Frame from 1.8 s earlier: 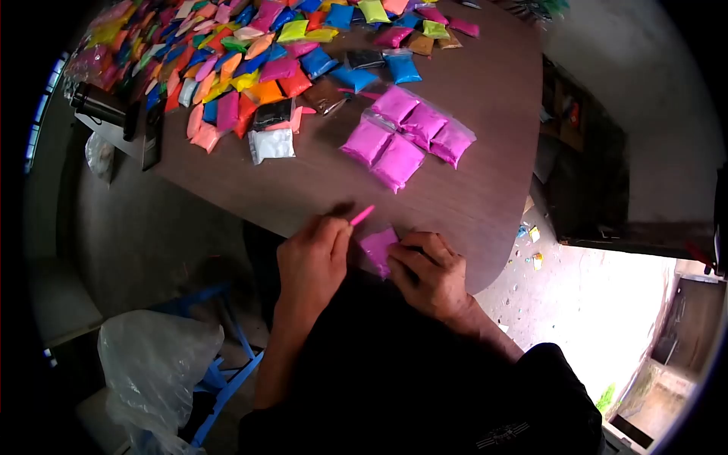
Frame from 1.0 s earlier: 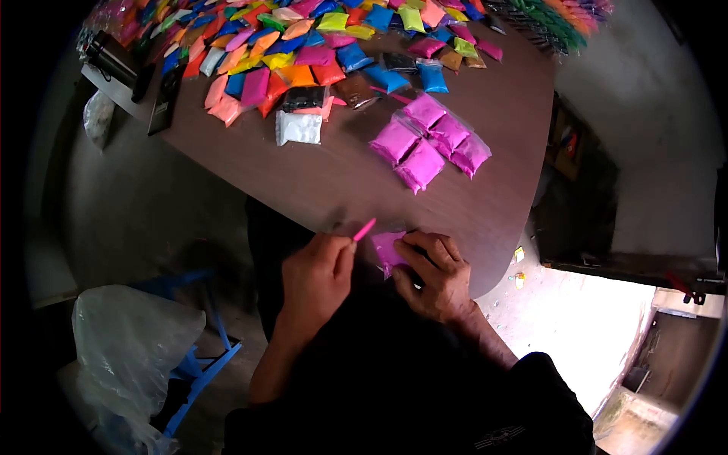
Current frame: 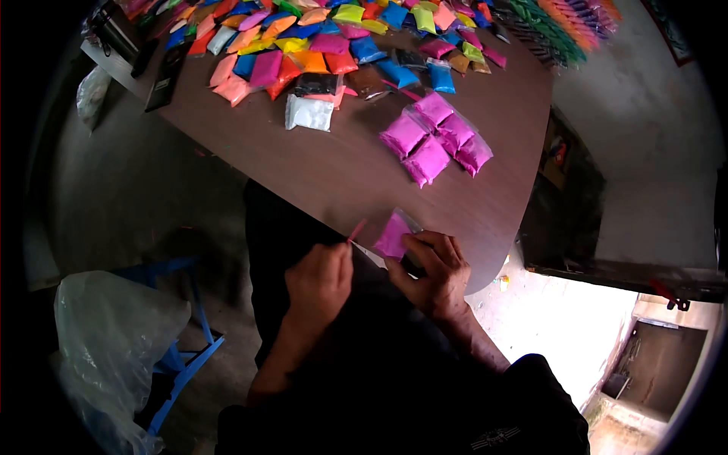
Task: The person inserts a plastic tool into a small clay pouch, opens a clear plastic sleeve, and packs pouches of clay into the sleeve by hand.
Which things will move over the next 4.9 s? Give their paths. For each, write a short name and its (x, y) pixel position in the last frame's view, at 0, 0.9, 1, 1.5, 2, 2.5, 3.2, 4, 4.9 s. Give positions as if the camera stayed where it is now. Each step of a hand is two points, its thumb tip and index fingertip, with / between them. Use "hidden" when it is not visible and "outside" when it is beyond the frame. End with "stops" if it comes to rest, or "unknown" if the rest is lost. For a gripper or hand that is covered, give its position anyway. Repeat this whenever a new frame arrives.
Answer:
pink plastic clay tool: (354, 234) (299, 206) (298, 206) (299, 207) (304, 201) (312, 168) (306, 168) stops
pink clay pouch: (394, 235) (448, 194) (449, 191) (446, 181) (450, 186) stops
pink clay pouch: (266, 68) (266, 68) (266, 68) (266, 68) (266, 68) (266, 68) (266, 68) (279, 57) (348, 229)
left hand: (346, 250)/(344, 248) (294, 219)/(289, 218) (293, 220)/(289, 219) (295, 215)/(291, 214) (298, 210)/(293, 208) (299, 174)/(295, 168) (268, 106)/(255, 95) (272, 43)/(270, 42) (364, 204)/(367, 213)
right hand: (396, 262)/(406, 239) (444, 213)/(456, 194) (448, 208)/(458, 189) (445, 200)/(454, 178) (451, 210)/(460, 189) (356, 225)/(351, 209) (355, 221)/(350, 203) (361, 222)/(359, 209) (368, 208)/(361, 196)

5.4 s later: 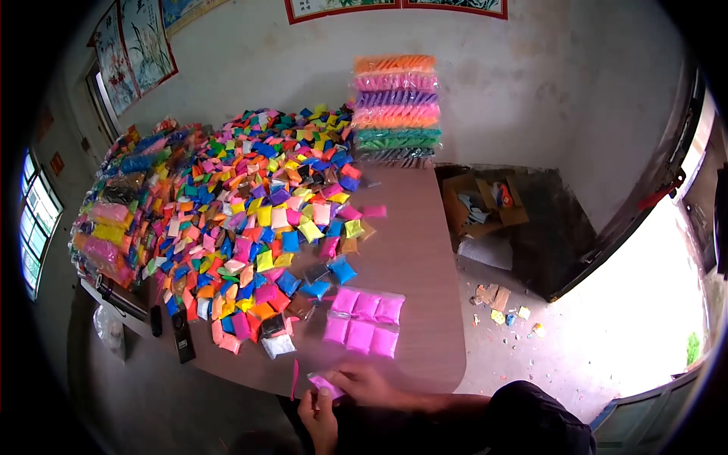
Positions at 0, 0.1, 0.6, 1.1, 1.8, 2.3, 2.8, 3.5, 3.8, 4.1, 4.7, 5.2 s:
pink clay pouch: (325, 387) (319, 388) (295, 388) (302, 390) (303, 394) (309, 398) (310, 386) (315, 390) (315, 389) (317, 397) (318, 404) (331, 406)
left hand: (320, 389)/(322, 391) (318, 389)/(322, 391) (297, 392)/(304, 394) (299, 390)/(306, 391) (292, 387)/(299, 390) (290, 394)/(295, 392) (299, 392)/(301, 387) (307, 401)/(310, 400) (306, 403)/(307, 398) (307, 410)/(312, 410) (316, 417)/(313, 415) (319, 416)/(321, 413)
right hand: (329, 375)/(325, 373) (322, 376)/(317, 375) (293, 378)/(289, 375) (303, 379)/(303, 381) (303, 378)/(301, 376) (301, 387)/(296, 385) (303, 382)/(300, 380) (304, 385)/(302, 383) (304, 387)/(299, 383) (306, 395)/(301, 392) (311, 404)/(304, 400) (321, 408)/(318, 404)

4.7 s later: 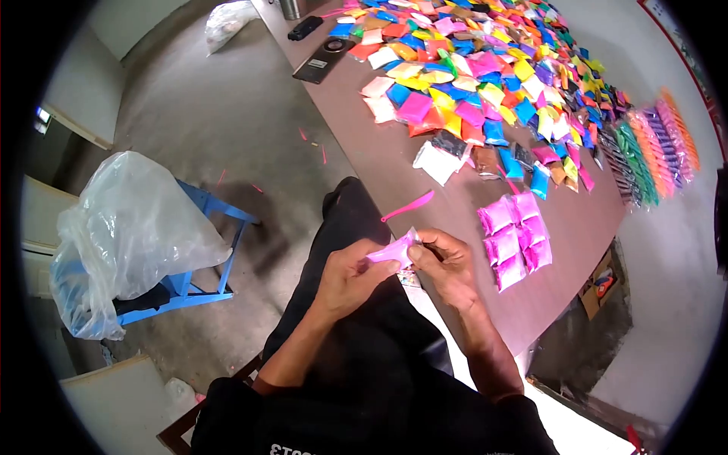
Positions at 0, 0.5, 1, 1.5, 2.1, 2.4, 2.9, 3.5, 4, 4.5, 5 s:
pink clay pouch: (394, 251) (406, 267) (417, 267) (423, 264) (420, 262) (426, 260) (424, 256) (421, 255) (421, 256) (421, 260) (421, 264)
left hand: (392, 267)/(388, 260) (399, 271)/(400, 268) (410, 268)/(408, 265) (418, 266)/(416, 261) (415, 268)/(415, 262) (426, 268)/(425, 258) (425, 272)/(424, 253) (422, 267)/(422, 251) (419, 261)/(418, 252) stops
right hand: (408, 251)/(405, 240) (414, 267)/(414, 259) (425, 268)/(426, 257) (433, 262)/(435, 252) (427, 264)/(430, 253) (435, 261)/(437, 247) (433, 262)/(432, 247) (432, 261)/(433, 244) (429, 263)/(431, 251) (427, 267)/(430, 257) (428, 265)/(429, 257)

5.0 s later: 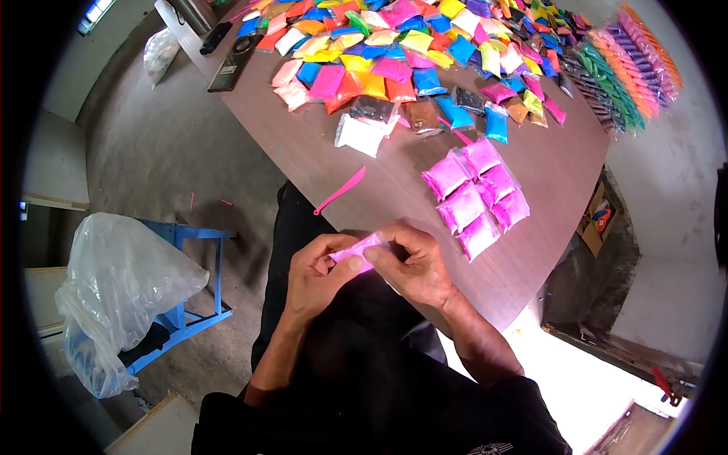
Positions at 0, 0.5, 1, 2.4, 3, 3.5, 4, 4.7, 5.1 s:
pink clay pouch: (359, 254) (358, 256) (355, 255) (359, 248) (370, 243) (374, 241) (400, 259) (408, 270) (403, 273)
left hand: (356, 250)/(357, 242) (354, 255)/(355, 250) (352, 255)/(354, 251) (354, 255)/(356, 244) (360, 259)/(360, 250) (371, 259)/(370, 248) (394, 277)/(398, 260) (397, 281)/(401, 272) (395, 277)/(393, 272)
right hand: (368, 254)/(368, 245) (369, 251)/(368, 244) (367, 251)/(369, 240) (370, 251)/(368, 237) (376, 248)/(377, 229) (379, 246)/(384, 230) (410, 266)/(413, 254) (416, 274)/(418, 261) (409, 276)/(408, 261)

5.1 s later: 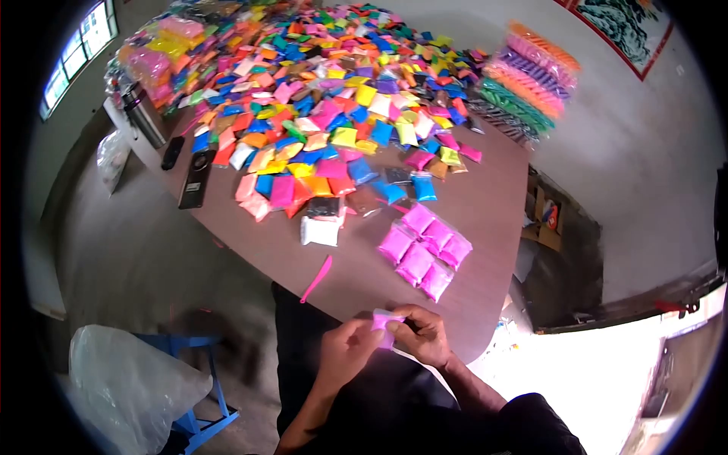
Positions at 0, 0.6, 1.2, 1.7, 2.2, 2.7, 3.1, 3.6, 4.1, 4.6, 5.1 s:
pink plastic clay tool: (317, 280) (317, 280) (325, 275) (380, 320) (392, 315) (397, 314) (385, 299) (371, 308) (370, 307) (381, 313) (390, 300)
pink clay pouch: (386, 326) (390, 318) stops
left hand: (380, 331)/(377, 328) (344, 304)/(338, 296) (319, 281)/(318, 275) (375, 322)/(374, 318) (385, 316)/(384, 312) (388, 315)/(392, 311) (379, 299)/(378, 297) (366, 311)/(364, 308) (367, 310)/(365, 307) (379, 313)/(377, 310) (388, 300)/(384, 300)
right hand: (390, 327)/(386, 316) (393, 320)/(399, 300) (397, 338)/(399, 319) (403, 336)/(398, 322) stops

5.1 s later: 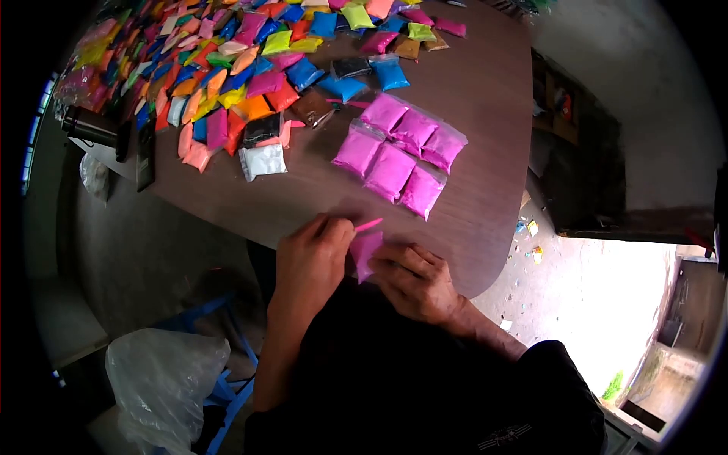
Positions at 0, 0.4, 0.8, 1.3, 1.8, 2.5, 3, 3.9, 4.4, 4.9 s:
pink plastic clay tool: (363, 227) (339, 227) (339, 246) (331, 264) (324, 266) (288, 253) (293, 231) (298, 204) (300, 209) (214, 271)
pink clay pouch: (365, 253) (365, 254) (360, 258) (355, 257) (353, 256) (354, 256) (389, 248) (423, 189) stops
left hand: (353, 232)/(348, 232) (332, 233)/(327, 232) (335, 252)/(329, 249) (334, 270)/(329, 267) (330, 270)/(325, 268) (296, 258)/(289, 257) (297, 239)/(291, 237) (303, 218)/(297, 212) (307, 226)/(293, 216) (182, 269)/(170, 267)
right hand: (384, 276)/(375, 264) (380, 278)/(374, 264) (381, 269)/(375, 251) (373, 263)/(371, 243) (373, 256)/(368, 243) (368, 262)/(370, 239) (392, 273)/(389, 247) (426, 215)/(433, 184) (219, 448)/(160, 428) (236, 328)/(217, 311)

